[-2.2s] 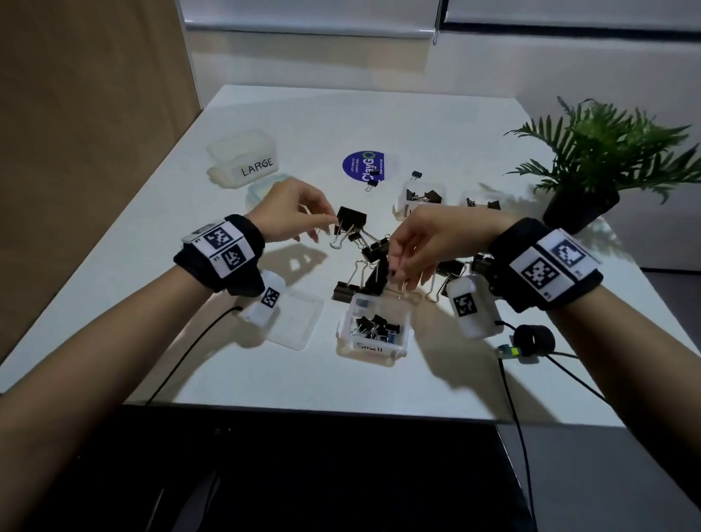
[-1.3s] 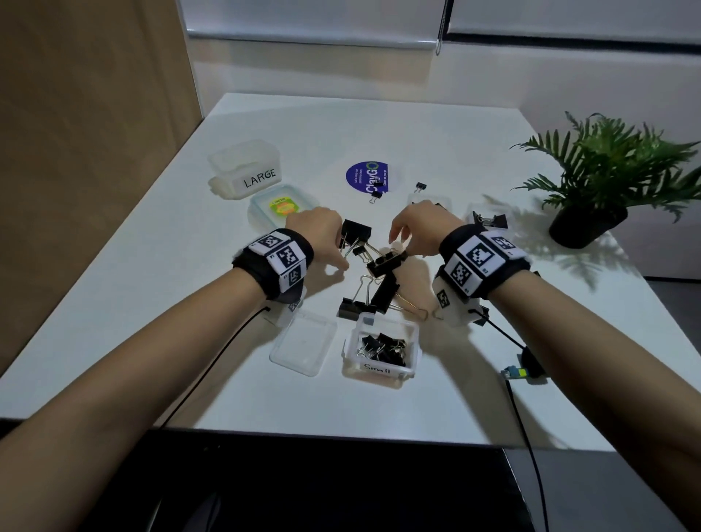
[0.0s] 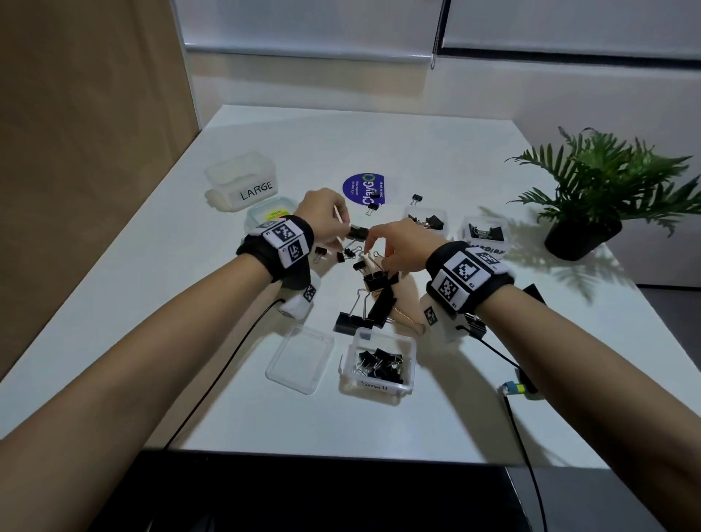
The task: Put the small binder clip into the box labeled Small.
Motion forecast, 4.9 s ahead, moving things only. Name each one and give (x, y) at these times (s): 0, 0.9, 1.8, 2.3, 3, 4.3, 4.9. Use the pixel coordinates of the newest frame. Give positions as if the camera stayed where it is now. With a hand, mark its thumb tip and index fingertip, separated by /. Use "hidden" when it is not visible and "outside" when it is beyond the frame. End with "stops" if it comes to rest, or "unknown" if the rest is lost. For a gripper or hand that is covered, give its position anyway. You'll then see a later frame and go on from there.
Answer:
large black binder clip: (357, 234) (346, 220) stops
small black binder clip: (359, 265) (356, 260) (361, 252) (368, 271) (389, 348) hidden hidden
small black binder clip: (348, 253) (348, 253) (348, 253) (348, 253) (328, 282) (393, 344) hidden
left hand: (342, 231)/(344, 230) (349, 256)/(339, 238) (322, 245)/(327, 239) (331, 273)/(335, 248) (321, 263)/(326, 264) (378, 343)/(388, 340) (370, 302)/(382, 301)
right hand: (385, 258)/(367, 250) (356, 270)/(357, 245) (363, 258)/(362, 252) (376, 277)/(370, 266) (389, 329)/(391, 318) (403, 302)/(409, 294) (408, 285)/(410, 283)

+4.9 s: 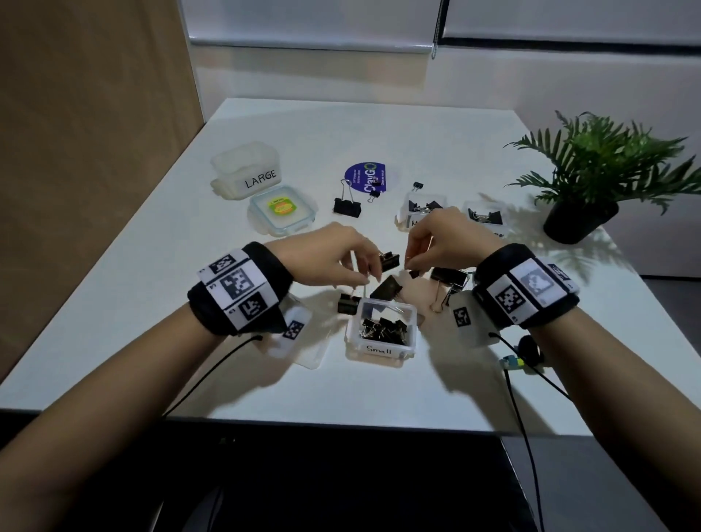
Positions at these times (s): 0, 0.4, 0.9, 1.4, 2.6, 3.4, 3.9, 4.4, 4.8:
small black binder clip: (414, 273) (396, 268) hidden hidden hidden hidden hidden hidden hidden
small black binder clip: (417, 185) (417, 185) (417, 185) hidden hidden hidden (426, 176) (426, 174) (418, 280)
small black binder clip: (373, 193) (373, 193) (373, 193) (373, 193) (373, 193) (373, 193) (388, 196) (382, 182) (382, 255)
left hand: (371, 279)/(382, 278) (361, 292)/(361, 282) (361, 241)/(362, 230) (364, 216)/(361, 200) (370, 189)/(371, 185) (370, 180)/(374, 181) (382, 205)/(377, 197) (365, 189)/(368, 187) (368, 264)/(374, 254)
right hand: (408, 265)/(409, 264) (390, 269)/(393, 270) (419, 232)/(417, 203) (417, 195)/(423, 180) (429, 195)/(424, 193) (432, 181)/(428, 178) (436, 180)/(429, 178) (432, 182)/(429, 176) (420, 286)/(420, 277)

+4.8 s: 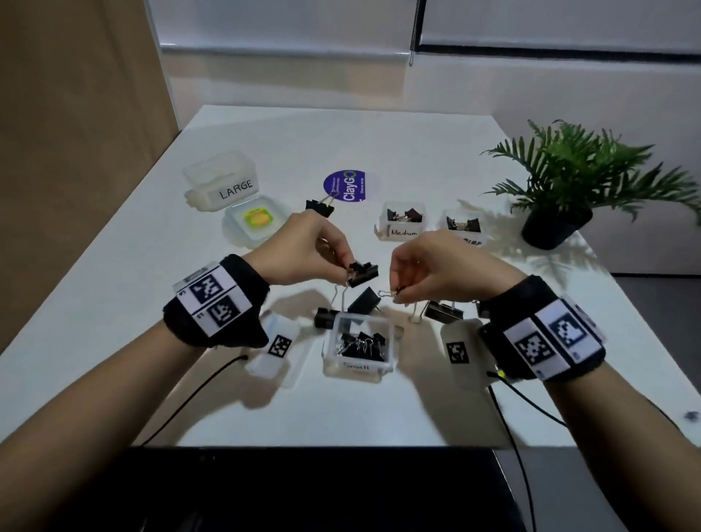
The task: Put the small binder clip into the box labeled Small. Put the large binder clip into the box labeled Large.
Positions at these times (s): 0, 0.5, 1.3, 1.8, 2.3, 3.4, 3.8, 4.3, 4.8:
clear box labeled Small: (363, 344) (363, 344) (363, 316) (356, 182) (399, 181) (400, 192) stops
clear box labeled LARGE: (221, 181) (221, 181) (221, 181) (221, 181) (221, 181) (213, 188) (288, 193) (394, 331) (383, 368)
small black binder clip: (393, 293) (381, 325) hidden hidden hidden hidden hidden hidden hidden
small black binder clip: (355, 269) (349, 322) hidden hidden hidden hidden hidden hidden hidden
left hand: (343, 277)/(349, 267) (352, 321)/(353, 308) (335, 306)/(318, 319) (339, 177)/(326, 187) (381, 178)/(379, 189) (212, 213)/(211, 204) (269, 211)/(261, 209) (362, 342)/(356, 334) (355, 402)/(342, 385)
right hand: (396, 298)/(396, 289) (383, 329)/(388, 319) (383, 298)/(388, 278) (372, 173)/(374, 158) (411, 163)/(419, 187) (408, 230)/(400, 221) (434, 256)/(421, 249) (440, 297)/(432, 273) (432, 304)/(438, 277)

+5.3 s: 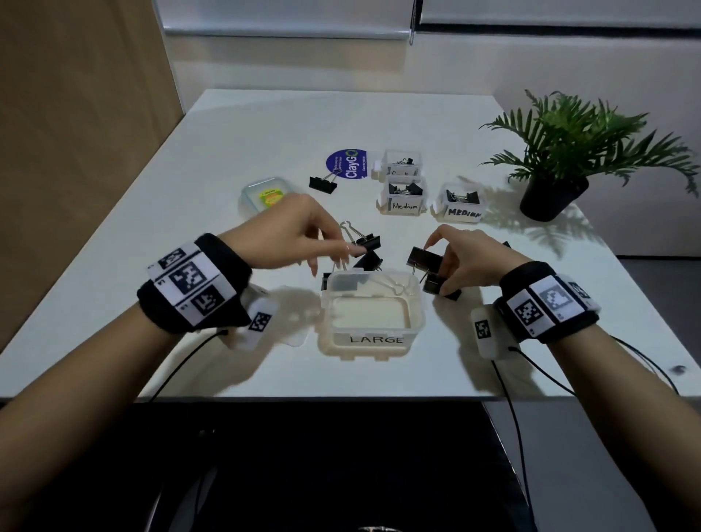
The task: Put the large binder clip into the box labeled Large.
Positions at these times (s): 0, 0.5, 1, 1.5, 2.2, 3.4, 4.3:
large black binder clip: (331, 281) (330, 281) (330, 254) (331, 257) (334, 267) (362, 304) (350, 310)
large black binder clip: (440, 286) (422, 246) (398, 285) (386, 313) (394, 309) (403, 312) (403, 312)
left hand: (362, 256)/(350, 265) (334, 283)/(341, 264) (324, 270)/(320, 251) (323, 265)/(325, 246) (326, 272)/(330, 255) (347, 297)/(369, 255) (361, 249)/(353, 248)
right hand: (441, 294)/(429, 249) (421, 264)/(412, 240) (386, 293)/(380, 279) (399, 289)/(393, 286) (410, 302)/(406, 301) (400, 291)/(393, 282) (414, 247)/(420, 245)

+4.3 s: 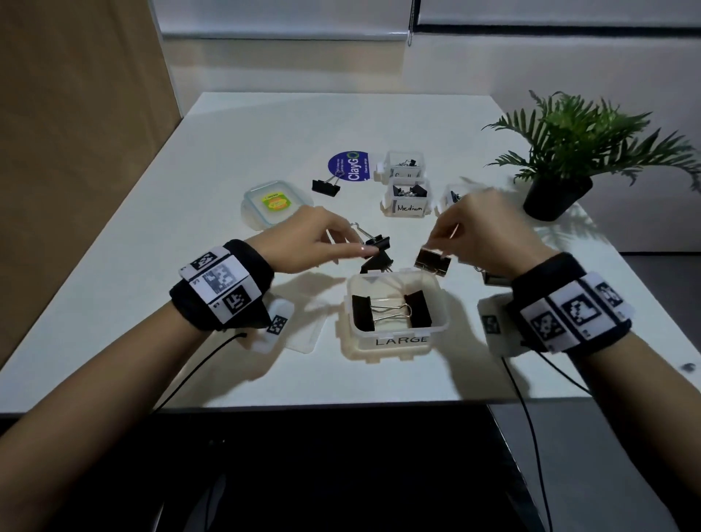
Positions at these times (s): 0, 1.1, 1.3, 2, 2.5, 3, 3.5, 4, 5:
large black binder clip: (377, 243) (325, 249) (323, 249) (345, 242) (377, 303) (361, 309) (360, 309) (355, 303) (347, 304)
large black binder clip: hidden (466, 259) (462, 262) (463, 246) (442, 300) (419, 314) (413, 311) (405, 301) (417, 303)
left hand: (373, 254)/(362, 252) (343, 253)/(336, 220) (334, 252)/(324, 223) (350, 256)/(344, 224) (374, 329)/(386, 289) (364, 327)/(362, 300) (370, 326)/(355, 304) (366, 315)/(343, 296) (378, 269)/(394, 244)
right hand: (424, 250)/(430, 248) (449, 265)/(475, 251) (462, 273)/(476, 253) (459, 267)/(473, 247) (444, 326)/(437, 290) (422, 316)/(414, 294) (415, 311)/(413, 295) (397, 312)/(398, 303) (495, 289)/(510, 271)

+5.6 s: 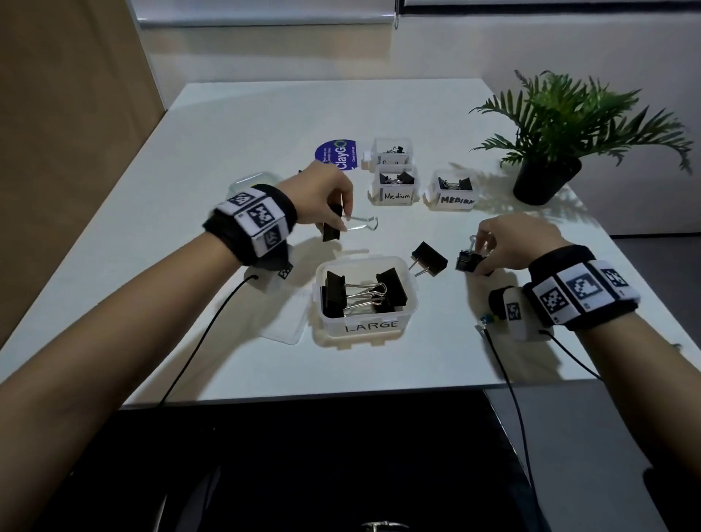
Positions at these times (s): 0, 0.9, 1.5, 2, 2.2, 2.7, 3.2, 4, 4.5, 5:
large black binder clip: (332, 223) (340, 319) (349, 313) (339, 295) (341, 296) (346, 296) (344, 289) (341, 288) (338, 287) (341, 295)
large black binder clip: (471, 261) (457, 268) (468, 224) (427, 241) (426, 242) (413, 263) (376, 279) (386, 278) (386, 285) (395, 297)
left hand: (345, 231)/(344, 217) (377, 322)/(369, 314) (359, 321)/(351, 319) (342, 304)/(347, 295) (339, 291)/(347, 288) (353, 296)/(347, 303) (351, 304)/(325, 311) (350, 310)/(324, 306) (361, 303)/(342, 281) (360, 310)/(366, 306)
right hand: (477, 273)/(481, 252) (464, 276)/(451, 256) (464, 229)/(458, 208) (423, 228)/(397, 216) (422, 230)/(397, 220) (403, 254)/(385, 238) (372, 290)/(375, 273) (390, 293)/(387, 275) (380, 291)/(380, 284) (396, 304)/(386, 284)

